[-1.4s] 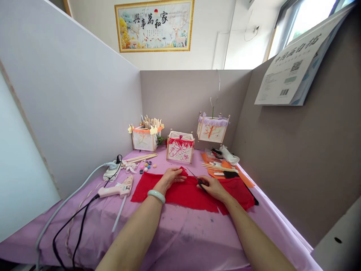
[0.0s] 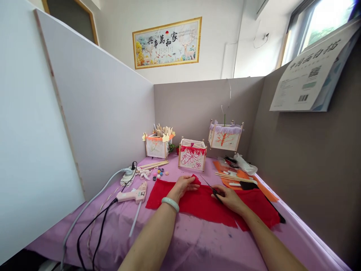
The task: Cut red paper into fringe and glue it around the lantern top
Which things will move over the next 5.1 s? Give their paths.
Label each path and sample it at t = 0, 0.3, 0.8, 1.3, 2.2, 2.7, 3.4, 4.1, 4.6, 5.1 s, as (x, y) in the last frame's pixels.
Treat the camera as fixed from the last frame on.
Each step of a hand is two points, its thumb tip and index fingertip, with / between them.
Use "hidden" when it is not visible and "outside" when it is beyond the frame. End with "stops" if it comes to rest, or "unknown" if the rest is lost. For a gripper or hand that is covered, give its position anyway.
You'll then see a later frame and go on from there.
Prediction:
black-handled scissors: (214, 190) (215, 191) (218, 181) (217, 184) (213, 190) stops
right hand: (212, 194)/(211, 189) (212, 194)/(211, 189) (215, 185)/(215, 180) (214, 188)/(213, 182) (211, 197)/(209, 190) stops

